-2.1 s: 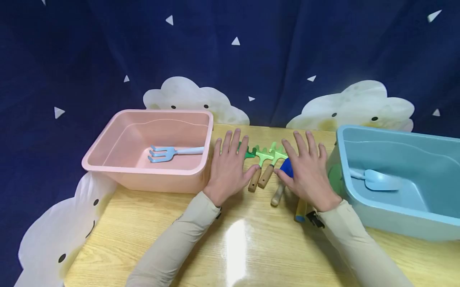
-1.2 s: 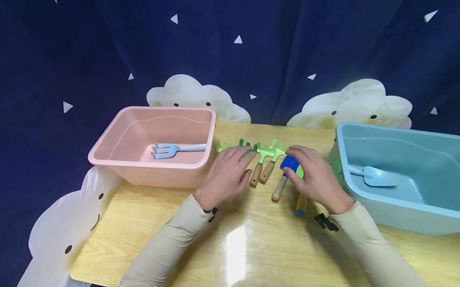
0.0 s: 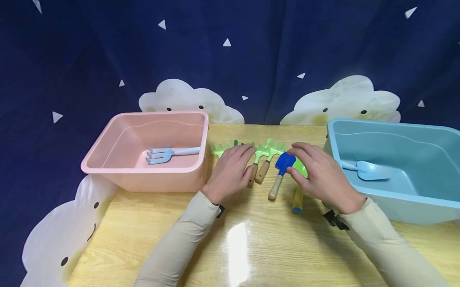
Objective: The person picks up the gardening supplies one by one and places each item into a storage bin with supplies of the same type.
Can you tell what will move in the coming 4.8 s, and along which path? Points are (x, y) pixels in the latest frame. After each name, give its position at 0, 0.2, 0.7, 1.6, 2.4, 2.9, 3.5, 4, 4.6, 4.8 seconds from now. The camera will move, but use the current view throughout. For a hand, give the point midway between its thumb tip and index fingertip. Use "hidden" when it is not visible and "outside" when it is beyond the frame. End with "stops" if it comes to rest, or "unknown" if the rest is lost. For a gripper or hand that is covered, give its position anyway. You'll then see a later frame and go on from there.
left hand: (256, 156) (261, 157) (272, 163) (280, 166) (293, 170) (284, 172) (273, 164) (267, 161) (276, 170) (282, 171)
right hand: (290, 161) (298, 160) (315, 157) (370, 160) (416, 177) (411, 200) (414, 200) (409, 196) (411, 192) (411, 192)

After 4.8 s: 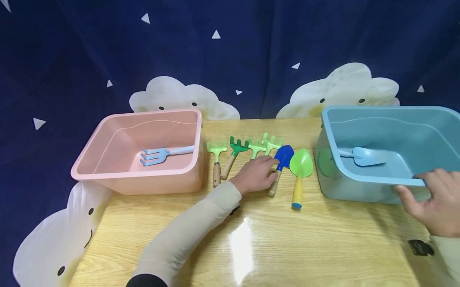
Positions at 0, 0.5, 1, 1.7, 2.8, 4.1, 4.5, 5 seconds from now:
dark blue trowel with wooden handle: (280, 167) (280, 167) (281, 167) (282, 170) (278, 158) (267, 117) (266, 113) (285, 105)
left hand: (279, 167) (281, 176) (280, 176) (281, 177) (274, 166) (262, 127) (259, 121) (272, 116)

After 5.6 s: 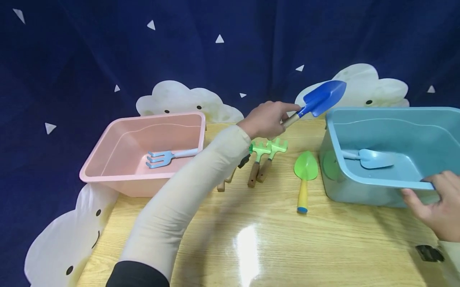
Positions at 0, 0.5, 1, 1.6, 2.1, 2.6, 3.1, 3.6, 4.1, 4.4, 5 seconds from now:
dark blue trowel with wooden handle: (311, 107) (345, 114) (387, 113) (417, 138) (415, 139) (416, 135) (380, 177) stops
left hand: (293, 118) (324, 125) (359, 129) (386, 149) (384, 150) (383, 148) (351, 136) (313, 149) (288, 156) (276, 149) (293, 166)

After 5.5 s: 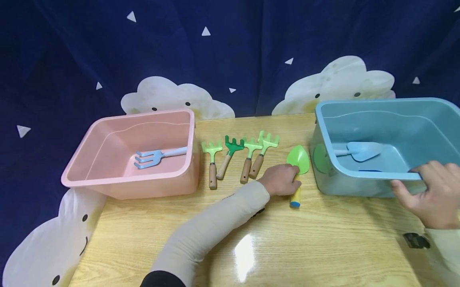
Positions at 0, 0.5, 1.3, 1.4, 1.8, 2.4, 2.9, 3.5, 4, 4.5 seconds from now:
green trowel with yellow handle: (297, 174) (297, 174) (295, 173) (295, 173) (295, 174) (295, 173) (294, 174) (294, 174) (294, 174) (288, 157)
left hand: (298, 180) (297, 182) (295, 179) (296, 180) (296, 181) (297, 181) (295, 181) (294, 181) (294, 180) (288, 163)

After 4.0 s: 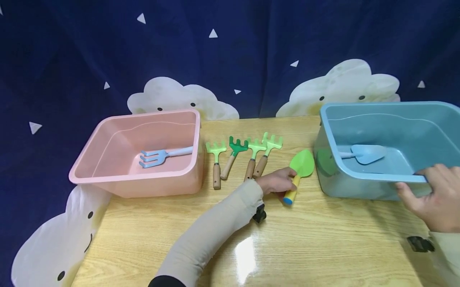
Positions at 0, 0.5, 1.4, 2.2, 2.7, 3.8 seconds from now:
green trowel with yellow handle: (298, 175) (292, 158) (282, 114) (286, 111) (289, 109) (354, 103)
left hand: (298, 182) (292, 164) (280, 122) (281, 120) (283, 118) (341, 114)

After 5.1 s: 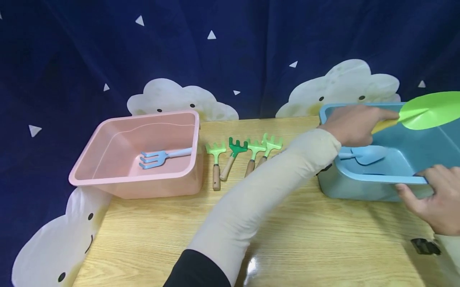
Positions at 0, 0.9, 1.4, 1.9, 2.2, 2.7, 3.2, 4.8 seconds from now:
green trowel with yellow handle: (404, 119) (400, 134) (374, 169) stops
left hand: (385, 125) (376, 139) (362, 145) (320, 137) (309, 156) (293, 164) (245, 161) (135, 164)

